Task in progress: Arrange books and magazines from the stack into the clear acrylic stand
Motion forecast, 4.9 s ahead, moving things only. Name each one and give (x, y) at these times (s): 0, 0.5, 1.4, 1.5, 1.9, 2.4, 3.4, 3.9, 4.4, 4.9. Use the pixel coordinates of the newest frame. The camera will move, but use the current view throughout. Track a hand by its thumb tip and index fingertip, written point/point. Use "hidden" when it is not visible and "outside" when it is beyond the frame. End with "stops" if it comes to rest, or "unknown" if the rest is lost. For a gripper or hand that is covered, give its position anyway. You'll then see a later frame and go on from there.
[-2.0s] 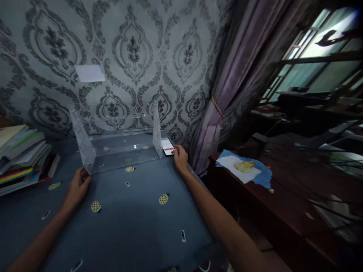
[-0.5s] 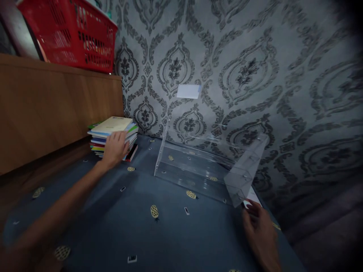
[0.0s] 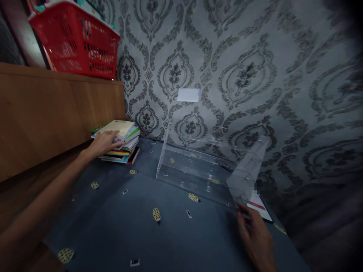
cream and green illustrated paperback book: (115, 129) (116, 131) (118, 134) (119, 136) (128, 150) (143, 196) (185, 242) (187, 243) (189, 243) (190, 243)
right hand: (236, 212)/(234, 206) (236, 212)/(231, 208) (234, 213)/(229, 211) (234, 213)/(228, 211) (233, 213)/(228, 210) (232, 214)/(226, 210) (211, 217)/(207, 201) (180, 232)/(172, 213) (219, 244)/(210, 222) (218, 243)/(209, 224)

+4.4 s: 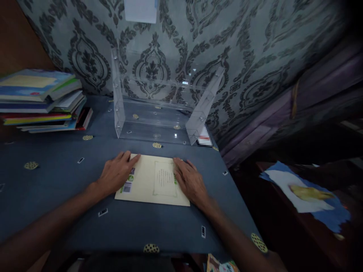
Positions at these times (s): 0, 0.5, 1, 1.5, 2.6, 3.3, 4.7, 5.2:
cream and green illustrated paperback book: (153, 179) (154, 179) (154, 178) (152, 179) (152, 179) (150, 189) (145, 178) (146, 180)
left hand: (129, 165)/(138, 157) (131, 161)/(129, 161) (144, 184)/(145, 183) (138, 168)/(144, 167) (129, 158)/(134, 150) (145, 214)/(155, 189) (129, 166)/(124, 168) (129, 156)/(131, 157)
right hand: (177, 171)/(171, 159) (176, 171)/(170, 160) (183, 176)/(177, 170) (180, 200)/(169, 191) (148, 162)/(140, 152) (170, 170)/(163, 166) (160, 159)/(165, 169) (155, 160)/(154, 162)

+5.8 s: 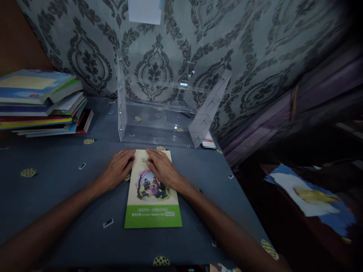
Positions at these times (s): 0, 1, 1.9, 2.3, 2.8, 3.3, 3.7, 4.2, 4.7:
cream and green illustrated paperback book: (153, 187) (152, 186) (154, 184) (153, 185) (134, 181) (130, 178) (130, 178) (132, 180) (135, 184)
left hand: (134, 161)/(135, 162) (155, 171)/(165, 168) (164, 242)/(181, 248) (145, 231)/(165, 226) (110, 193)/(123, 187) (158, 178)/(156, 173) (159, 174)/(155, 173) (154, 173)/(147, 166) (135, 162)/(128, 155)
right hand: (147, 162)/(145, 161) (170, 157)/(164, 154) (169, 159)/(164, 154) (169, 160)/(164, 153) (170, 159)/(164, 155) (173, 156)/(167, 152) (173, 154)/(168, 152) (172, 155)/(167, 152) (165, 164)/(162, 158)

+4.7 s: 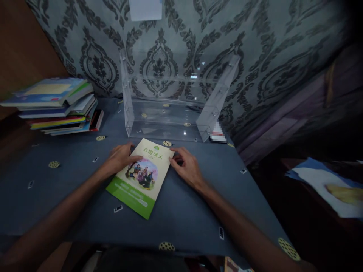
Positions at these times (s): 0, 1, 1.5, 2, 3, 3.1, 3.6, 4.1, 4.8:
cream and green illustrated paperback book: (142, 176) (148, 165) (153, 157) (151, 167) (154, 173) stops
left hand: (142, 156)/(136, 149) (139, 144)/(139, 141) (147, 156)/(148, 146) (139, 144)/(138, 139) (137, 154)/(140, 147) stops
right hand: (170, 158)/(167, 151) (159, 170)/(158, 166) (164, 160)/(163, 159) (162, 163)/(162, 161) (161, 158)/(159, 148) (158, 156)/(155, 147) (162, 161)/(162, 146) (167, 209)/(168, 161) (159, 173)/(163, 147)

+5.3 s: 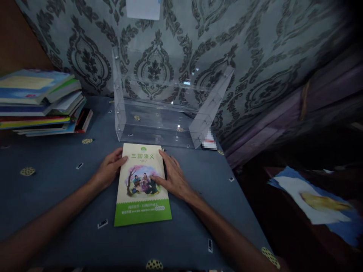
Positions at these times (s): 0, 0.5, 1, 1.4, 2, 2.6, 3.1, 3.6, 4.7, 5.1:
cream and green illustrated paperback book: (143, 183) (144, 182) (147, 181) (147, 181) (144, 180) (151, 161) (151, 152) (148, 156) (159, 152) (155, 149)
left hand: (130, 156)/(130, 147) (131, 154)/(135, 146) (138, 170)/(141, 157) (139, 169)/(141, 157) (135, 166)/(138, 153) (140, 172)/(141, 165) (146, 164)/(147, 159) (140, 169)/(141, 165) (145, 166)/(147, 153) (146, 162)/(143, 148)
right hand: (151, 176)/(158, 149) (160, 167)/(155, 164) (162, 165)/(159, 163) (162, 165)/(159, 163) (160, 176)/(156, 167) (175, 166)/(167, 157) (172, 171)/(174, 157) (170, 173)/(170, 161) (177, 165)/(173, 154) (173, 170)/(172, 153)

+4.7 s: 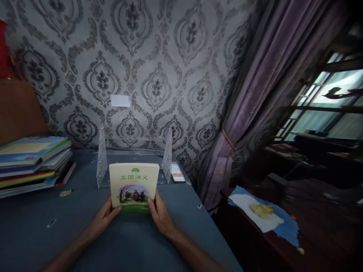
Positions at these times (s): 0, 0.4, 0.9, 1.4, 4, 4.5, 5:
cream and green illustrated paperback book: (134, 189) (130, 187) (128, 190) (127, 188) (116, 189) (120, 186) (125, 191)
left hand: (121, 202)/(125, 194) (122, 200)/(121, 189) stops
right hand: (148, 198)/(146, 190) (145, 203)/(144, 188) (141, 211)/(140, 190) (135, 217)/(136, 190) (138, 217)/(136, 194) (137, 216)/(136, 193) (133, 225)/(136, 195)

